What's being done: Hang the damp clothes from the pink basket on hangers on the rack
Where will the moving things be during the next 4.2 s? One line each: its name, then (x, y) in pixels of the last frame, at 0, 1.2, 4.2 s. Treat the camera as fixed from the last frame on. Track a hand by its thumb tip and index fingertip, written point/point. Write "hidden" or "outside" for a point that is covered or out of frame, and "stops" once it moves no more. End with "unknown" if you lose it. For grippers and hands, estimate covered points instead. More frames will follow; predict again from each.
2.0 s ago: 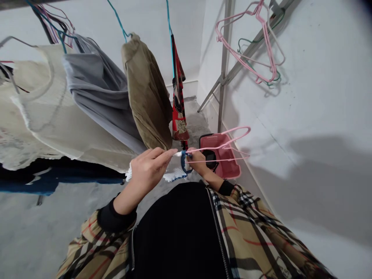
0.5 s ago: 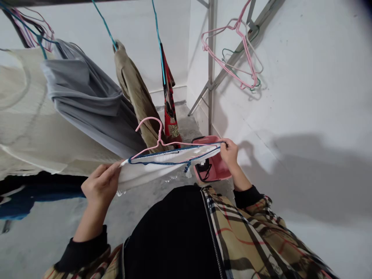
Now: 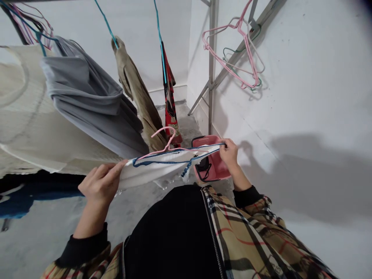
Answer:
white top with blue trim: (169, 165) (169, 157) (187, 85)
pink hanger: (167, 146) (142, 134) hidden
left hand: (117, 165)/(124, 160) (113, 164)/(114, 161) (157, 196)/(160, 189)

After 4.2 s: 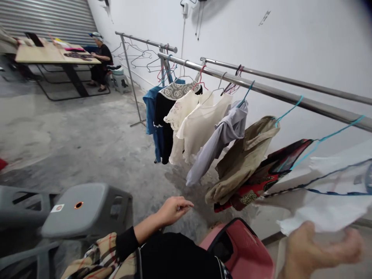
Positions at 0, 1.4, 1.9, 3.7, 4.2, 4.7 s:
red patterned garment on turquoise hanger: (267, 178) (267, 178) (267, 178) (258, 171) (271, 175) (274, 168)
khaki garment on turquoise hanger: (244, 159) (240, 164) (242, 165) (239, 164) (244, 178) (243, 172)
cream top on grey hanger: (201, 128) (201, 128) (205, 121) (235, 117) stops
cream lace top: (179, 116) (179, 116) (189, 115) (225, 132) stops
left hand: (188, 208)/(193, 207) (180, 109)/(174, 94) (190, 108)/(192, 99) (171, 91)/(162, 75) unknown
right hand: (302, 221)/(351, 227) (215, 196)/(217, 197) (227, 199)/(229, 199) (220, 172)/(230, 176) (221, 181)/(227, 185) (227, 177)/(231, 180)

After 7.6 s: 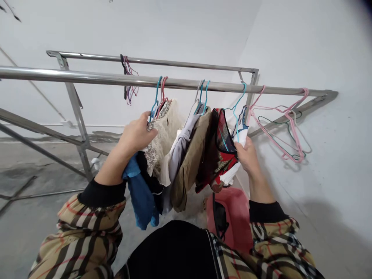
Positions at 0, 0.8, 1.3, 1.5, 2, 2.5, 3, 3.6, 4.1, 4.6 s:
red patterned garment on turquoise hanger: hidden (221, 142) (221, 142) (221, 142) (259, 154) (253, 166) stops
khaki garment on turquoise hanger: (192, 159) (192, 159) (192, 159) (192, 159) (229, 153) (244, 159) stops
lavender-grey garment on teal hanger: (180, 151) (201, 121) (205, 135) (199, 136) (206, 140) (203, 136) (217, 145) (223, 141) stops
cream top on grey hanger: (171, 139) (187, 143) (191, 147) (186, 145) (190, 145) (190, 131) (177, 150) stops
cream lace top: (160, 147) (162, 156) (162, 156) (164, 163) (168, 158) (169, 149) (149, 159) stops
black top with lace collar: (150, 167) (151, 152) (140, 153) stops
blue garment: (139, 194) (140, 189) (117, 190) (129, 167) (129, 167) (129, 167) (129, 167) (114, 175) (92, 170) (100, 168)
blue hanger: (155, 107) (141, 106) (123, 107) (122, 107) (122, 107) (122, 107) (122, 107) (120, 117) (111, 126) (118, 128)
pale beige-pink hanger: (161, 101) (152, 99) (134, 98) stops
red hanger: (163, 99) (167, 102) (167, 102) (166, 102) (167, 103) (169, 102) (168, 107) stops
left hand: (156, 129)/(151, 113) (150, 125)/(148, 127) (140, 128)/(127, 114) (173, 142)/(171, 122) (183, 151)/(183, 140) (193, 155)/(194, 144) (127, 148)/(113, 133) (125, 159)/(124, 162) (114, 168)/(114, 174) (125, 187)/(125, 174)

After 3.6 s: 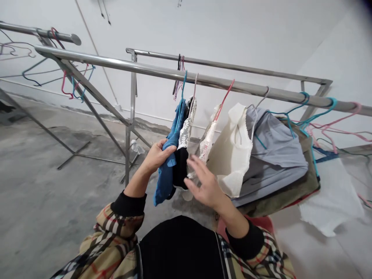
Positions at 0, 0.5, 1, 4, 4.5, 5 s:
blue garment: (169, 159) (157, 149) (162, 149) hidden (238, 226) (238, 226)
blue hanger: (181, 109) (173, 115) (176, 118) hidden (102, 103) (91, 98)
left hand: (177, 147)/(172, 149) (165, 152)/(164, 158) (171, 172)/(174, 161) unknown
right hand: (188, 179)/(187, 160) (168, 169)/(169, 156) (172, 153)/(170, 153) unknown

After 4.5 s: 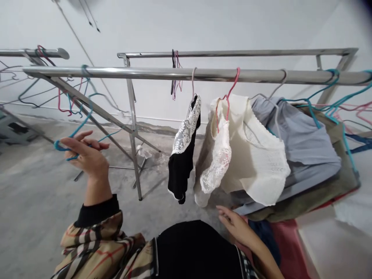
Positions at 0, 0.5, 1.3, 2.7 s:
black top with lace collar: (184, 151) (184, 151) (184, 151) (182, 158)
blue hanger: (90, 120) (83, 115) (106, 116) (106, 116)
pale beige-pink hanger: (194, 93) (194, 93) (194, 93) (187, 106)
left hand: (58, 138)/(93, 133) (52, 139)/(89, 139) (131, 142)/(133, 138) (189, 161)/(188, 158)
right hand: (220, 217)/(215, 208) (211, 212)/(207, 206) (215, 217)/(210, 209) (195, 164)/(191, 160)

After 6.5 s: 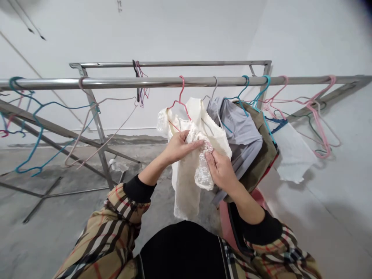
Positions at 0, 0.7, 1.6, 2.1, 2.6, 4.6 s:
cream top on grey hanger: (212, 132) (212, 132) (212, 132) (212, 132) (212, 132) (216, 143)
cream lace top: (189, 159) (176, 154) (174, 152) (174, 155) (187, 170) (250, 215)
red hanger: (179, 109) (171, 114) (170, 114) (168, 115) (171, 123) (132, 124)
left hand: (204, 142)/(196, 144) (214, 163)/(201, 162) (190, 154)/(194, 151) (193, 156)/(190, 155) (178, 155)/(179, 159) unknown
right hand: (205, 153)/(199, 151) (194, 158)/(190, 158) (194, 152)/(185, 143) (199, 155)/(190, 150) (203, 158)/(197, 153) (229, 159)/(232, 145)

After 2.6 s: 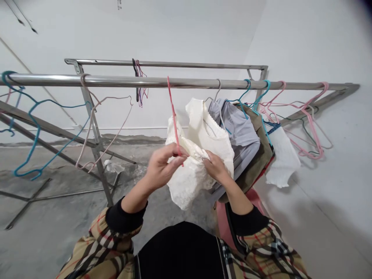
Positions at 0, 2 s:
cream top on grey hanger: (212, 136) (216, 144)
cream lace top: (189, 170) (252, 215)
red hanger: (175, 124) (135, 124)
right hand: (204, 159)/(198, 154) (231, 160)/(233, 146)

